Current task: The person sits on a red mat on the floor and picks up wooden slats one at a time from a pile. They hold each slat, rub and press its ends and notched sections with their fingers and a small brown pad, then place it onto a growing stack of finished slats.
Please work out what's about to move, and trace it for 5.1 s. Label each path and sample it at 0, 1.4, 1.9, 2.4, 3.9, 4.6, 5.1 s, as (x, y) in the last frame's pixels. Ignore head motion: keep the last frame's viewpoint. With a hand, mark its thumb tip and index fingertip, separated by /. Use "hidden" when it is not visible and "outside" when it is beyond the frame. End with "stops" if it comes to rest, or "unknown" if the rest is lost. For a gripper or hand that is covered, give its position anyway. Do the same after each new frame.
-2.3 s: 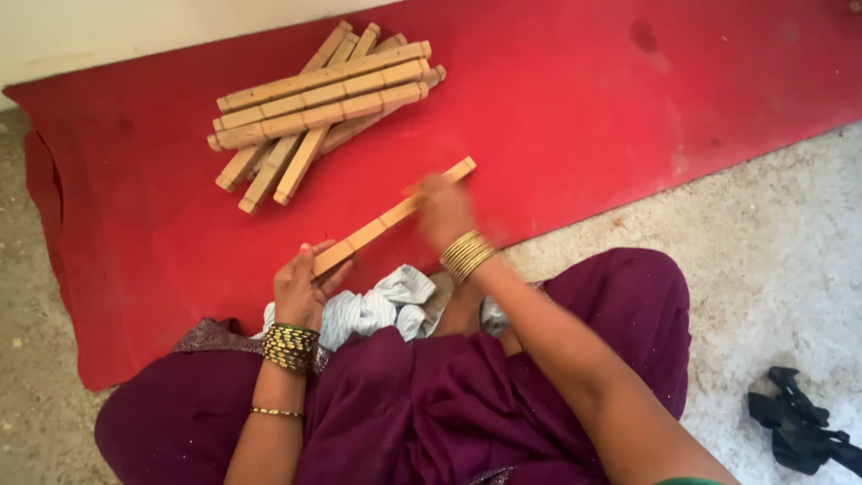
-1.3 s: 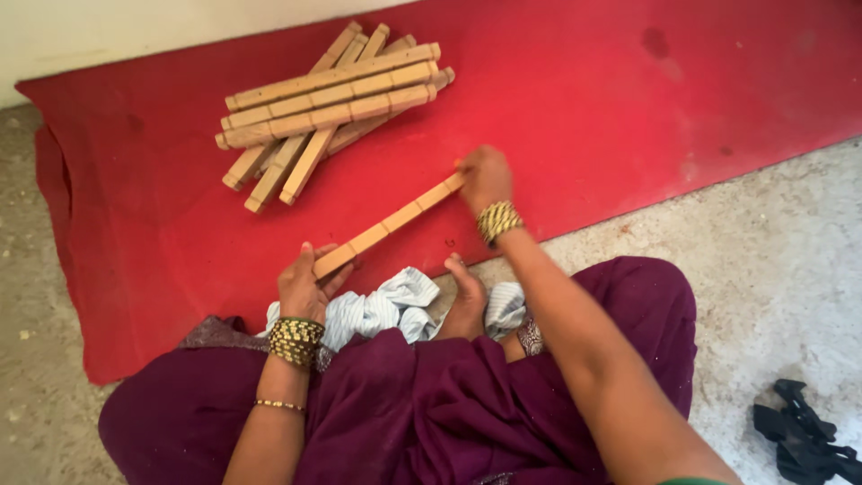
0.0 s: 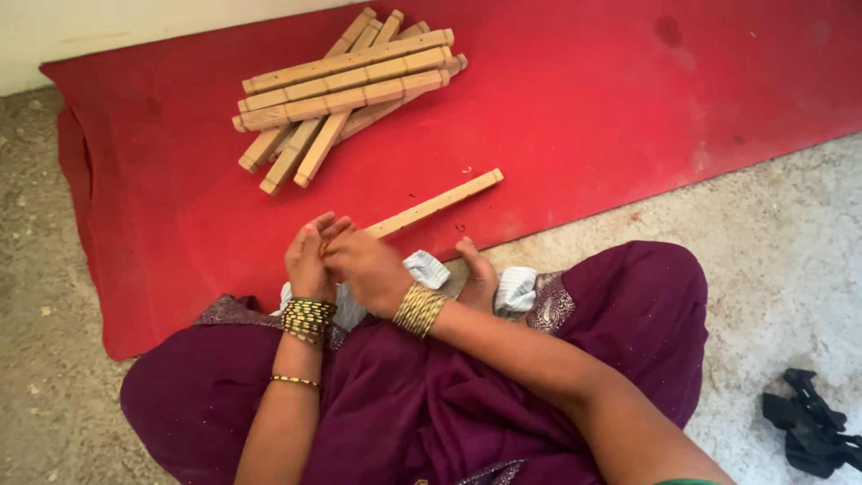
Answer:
small brown pad: (327, 248) (498, 166) (377, 223) (493, 161) (426, 201) (495, 157) (399, 208)
left hand: (308, 223)/(329, 215) (366, 254)/(367, 231) (342, 229)/(360, 231) (334, 232)/(355, 232) (348, 228)/(363, 226) (339, 230)/(358, 227) (334, 240)/(354, 237)
right hand: (347, 261)/(331, 257) (492, 172)/(490, 160) (384, 241)/(375, 234) (497, 160)/(491, 163) (433, 197)/(421, 196) (497, 159)/(490, 160) (413, 222)/(402, 223)

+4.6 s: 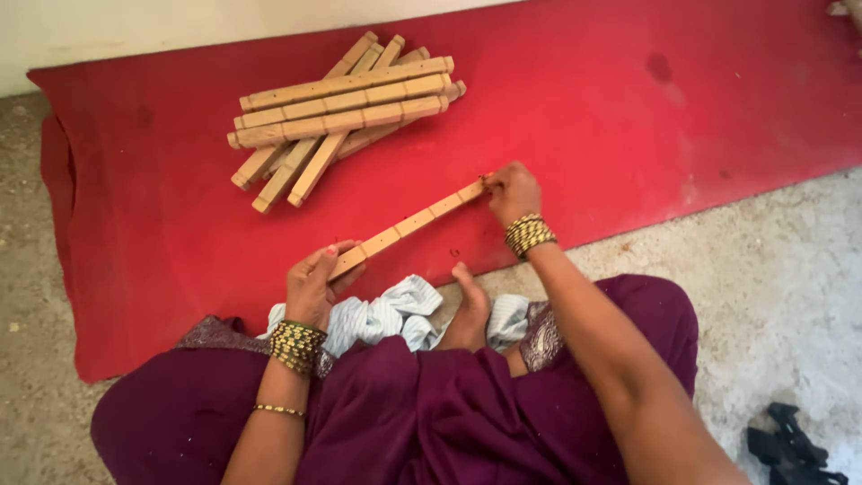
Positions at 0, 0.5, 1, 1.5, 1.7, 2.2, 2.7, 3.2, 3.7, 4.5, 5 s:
small brown pad: (489, 181) (392, 228) (477, 184) (467, 190) (456, 194) (384, 242) (421, 209) (439, 206) (332, 264) (487, 172) (376, 235)
left hand: (330, 248)/(350, 246) (325, 258)/(345, 255) (322, 250)/(340, 253) (334, 250)/(352, 250) (335, 248)/(351, 245) (322, 246)/(350, 250) (321, 242)/(350, 245) (319, 244)/(348, 249) (314, 238)/(353, 241) (348, 262)/(351, 244) (312, 237)/(345, 238)
right hand: (491, 182)/(484, 182) (406, 243)/(395, 243) (487, 191)/(476, 178) (476, 195)/(469, 184) (461, 196)/(451, 195) (394, 248)/(384, 245) (429, 217)/(420, 214) (450, 211)/(436, 210) (347, 277)/(334, 272) (494, 166)/(491, 161) (380, 240)/(378, 236)

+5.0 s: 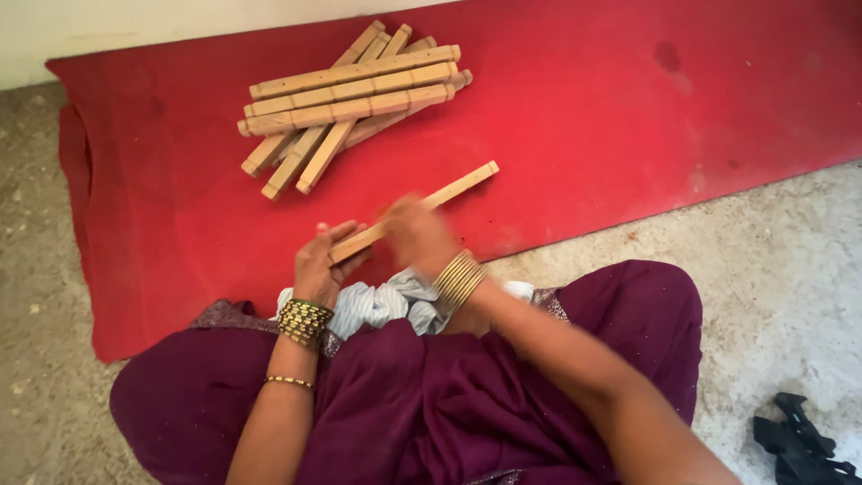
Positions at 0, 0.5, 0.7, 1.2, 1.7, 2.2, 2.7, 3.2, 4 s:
notched wooden slat: (412, 210) (410, 215) (414, 210) (421, 194) (426, 186) (421, 206) (425, 215) (428, 219) (398, 216)
small brown pad: (382, 224) (491, 172) (468, 181) (423, 185) (336, 243) (494, 163) (373, 233) (525, 152) (468, 183)
left hand: (320, 226)/(352, 228) (307, 224)/(355, 231) (344, 233)/(362, 224) (298, 224)/(354, 214) (302, 225)/(366, 212) (308, 231)/(364, 225) (303, 245)/(360, 241) (306, 237)/(347, 229) (333, 229)/(346, 230)
right hand: (387, 228)/(384, 225) (493, 168)/(487, 172) (469, 177)/(467, 173) (436, 196)/(424, 196) (353, 255)/(347, 244) (500, 163)/(490, 154) (394, 255)/(374, 242) (532, 142)/(530, 135) (473, 186)/(463, 175)

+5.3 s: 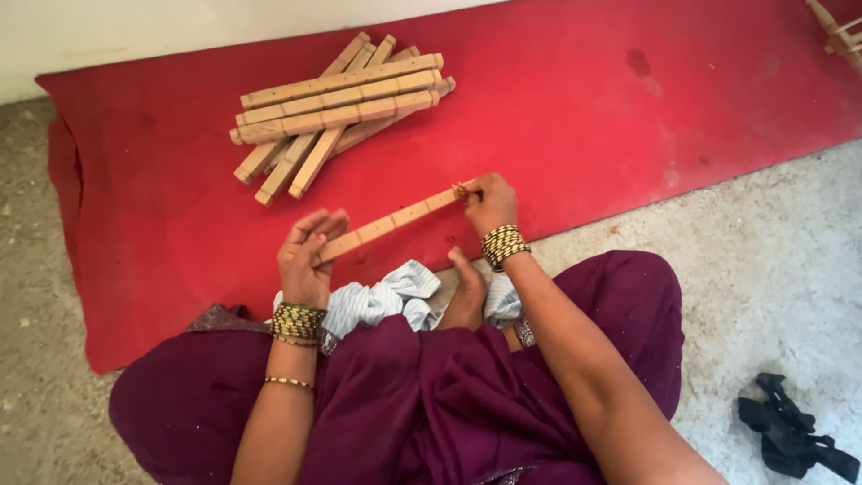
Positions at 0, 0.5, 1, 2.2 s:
notched wooden slat: (396, 221) (411, 218) (413, 219) (410, 193)
small brown pad: (462, 191) (377, 232) (441, 205) hidden
left hand: (319, 235)/(322, 214) (346, 240)/(361, 237) (369, 257)/(369, 223) (355, 251)/(353, 210)
right hand: (470, 192)/(465, 189) (387, 236)/(378, 227) (439, 204)/(434, 199) (348, 264)/(337, 258)

